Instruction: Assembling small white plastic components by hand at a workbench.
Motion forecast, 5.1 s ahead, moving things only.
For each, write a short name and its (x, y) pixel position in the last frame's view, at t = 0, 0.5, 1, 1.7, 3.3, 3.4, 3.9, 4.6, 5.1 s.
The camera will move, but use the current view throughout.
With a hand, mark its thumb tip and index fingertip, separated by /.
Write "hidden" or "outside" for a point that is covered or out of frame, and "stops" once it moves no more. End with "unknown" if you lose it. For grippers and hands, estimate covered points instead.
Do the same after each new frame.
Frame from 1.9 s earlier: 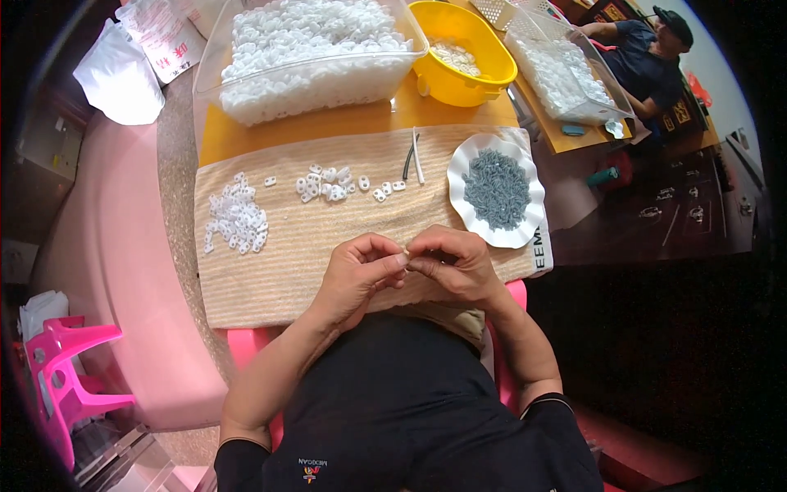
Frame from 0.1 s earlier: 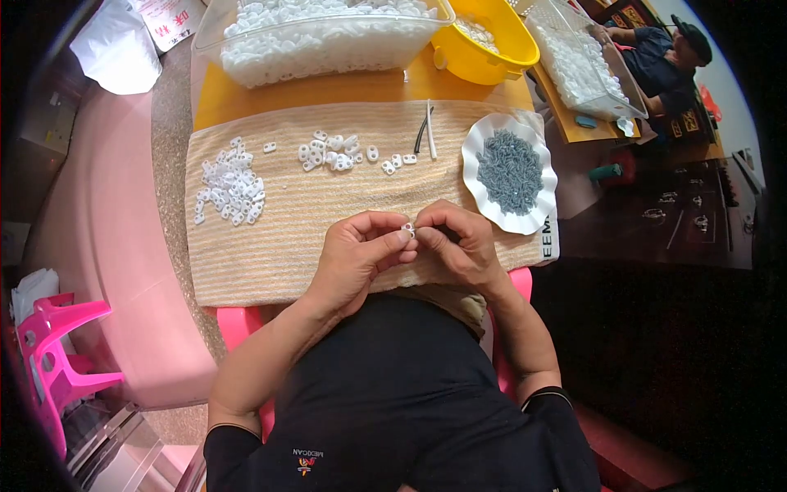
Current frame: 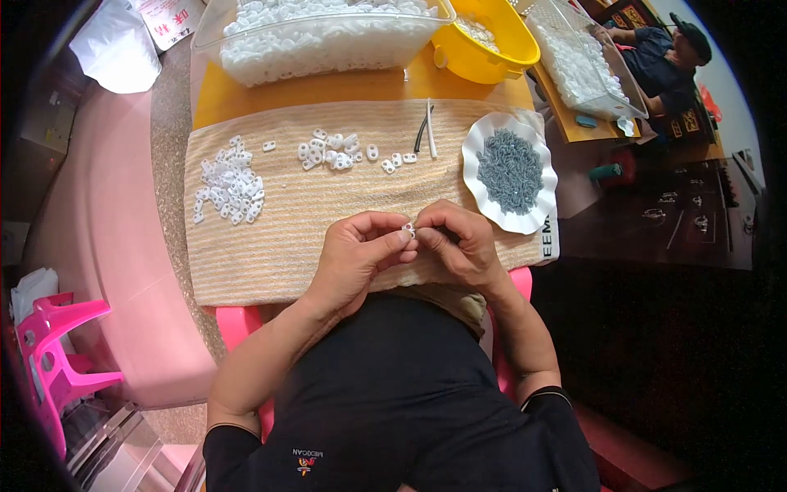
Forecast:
right hand: (423, 232)/(423, 230) (420, 233)/(421, 231) (421, 228)/(417, 228) (417, 225)/(419, 231) outside (356, 10)/(351, 2) outside outside outside

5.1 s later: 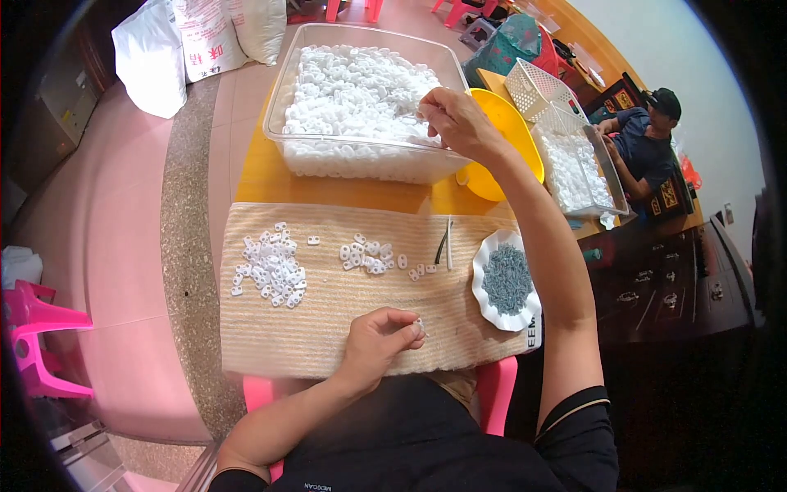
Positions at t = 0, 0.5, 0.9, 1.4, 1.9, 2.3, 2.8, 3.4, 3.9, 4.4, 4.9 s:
white two-hole plastic shell: hidden hidden (456, 105) (480, 229) (460, 276) (455, 290) (444, 292) (428, 310) stops
right hand: (425, 106)/(426, 110) (423, 106)/(421, 102) (459, 124)/(453, 98) (475, 238)/(472, 211) (455, 284)/(454, 264) (455, 292)/(449, 286) (446, 301)/(440, 282) (431, 321)/(426, 300) (430, 323)/(425, 301) stops

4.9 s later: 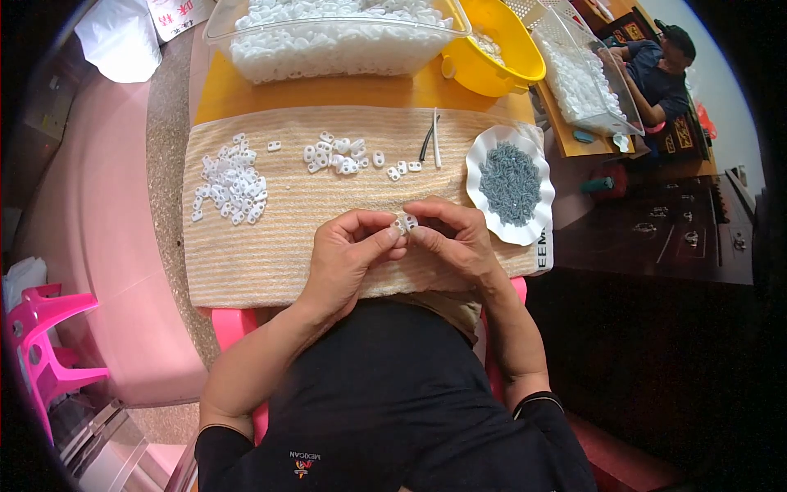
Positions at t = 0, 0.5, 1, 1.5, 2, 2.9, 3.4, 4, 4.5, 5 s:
white two-hole plastic shell: (411, 223) (407, 226) (408, 227) (409, 232) (411, 229) (411, 239) (411, 233) hidden hidden hidden
left hand: (393, 229)/(396, 220) (395, 231)/(397, 221) (395, 232)/(399, 223) (395, 235)/(398, 226) (394, 231)/(399, 222) (401, 242)/(396, 242) (400, 239)/(399, 240) (402, 236)/(400, 240) (401, 234)/(399, 237) (399, 233)/(400, 233)
right hand: (415, 235)/(407, 212) (412, 238)/(403, 216) (413, 238)/(403, 217) (413, 241)/(403, 222) (414, 237)/(404, 218) (415, 251)/(403, 229) (412, 247)/(406, 228) (542, 62)/(549, 53) (418, 175)/(417, 157) (408, 173)/(407, 165)

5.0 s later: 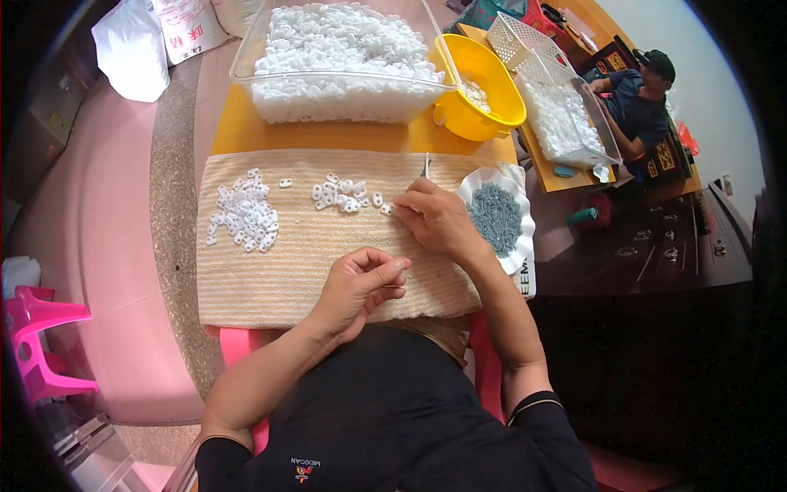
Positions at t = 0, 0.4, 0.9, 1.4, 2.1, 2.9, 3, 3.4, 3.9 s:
flat white plastic insert: (396, 204) (393, 254) (405, 262) (405, 267) stops
left hand: (395, 263)/(395, 264) (384, 251)/(394, 252) (398, 266)/(402, 261) (401, 270)/(404, 264) stops
right hand: (402, 212)/(402, 204) (397, 264)/(396, 256) (423, 256)/(422, 251) (471, 223)/(474, 214) (474, 220)/(476, 218) (483, 221)/(483, 218) (480, 223)/(478, 223) (436, 255)/(433, 252) (414, 269)/(409, 267)

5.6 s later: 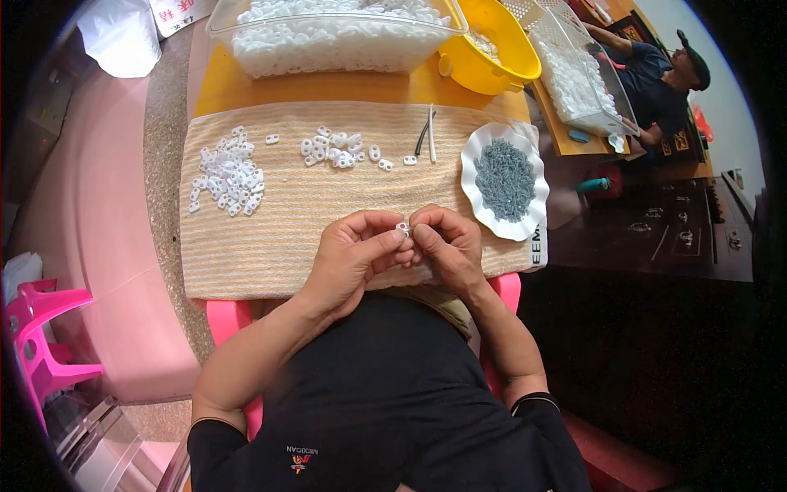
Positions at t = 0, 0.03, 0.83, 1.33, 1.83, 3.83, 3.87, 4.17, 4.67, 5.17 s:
flat white plastic insert: (403, 229) (403, 229) (403, 231) (402, 229) (400, 228) (394, 220) (394, 219) (393, 219) (389, 215) (386, 211)
white two-hole plastic shell: (374, 154) (374, 154) (374, 154) (374, 154) (374, 154) (374, 153) (374, 153) (381, 162) (394, 179) (398, 194)
tiny gray metal spring: (409, 229) (410, 229) (407, 229) hidden hidden (404, 217) (404, 216) (403, 216) (398, 210) (395, 207)
left hand: (397, 233)/(403, 222) (397, 233)/(403, 222) (399, 236)/(403, 226) (399, 236)/(403, 224) (401, 232)/(404, 225) (390, 224)/(391, 213) (390, 224)/(392, 213) (389, 224)/(390, 213) (383, 218)/(384, 208) (380, 216)/(382, 205)
right hand: (419, 228)/(412, 230) (419, 228)/(412, 230) (412, 231)/(408, 233) (412, 228)/(407, 236) (412, 223)/(404, 234) (384, 161)/(387, 155) (384, 162)/(387, 155) (387, 162)/(383, 150) (401, 187)/(392, 172) (404, 204)/(393, 183)

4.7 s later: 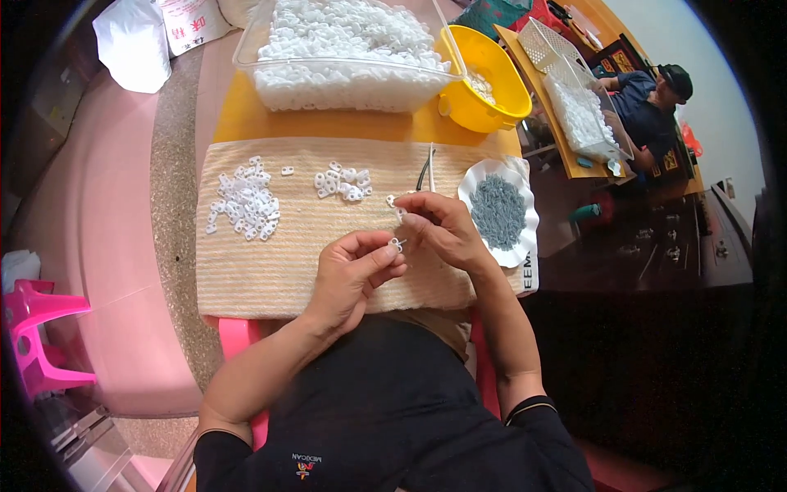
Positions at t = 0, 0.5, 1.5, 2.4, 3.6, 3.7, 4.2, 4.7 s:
white two-hole plastic shell: (400, 213) (403, 226) (411, 238) (412, 240) (406, 245) stops
right hand: (406, 220)/(397, 206) (408, 236)/(398, 216) (417, 247)/(405, 229) (417, 250)/(408, 230) (412, 256)/(403, 236) stops

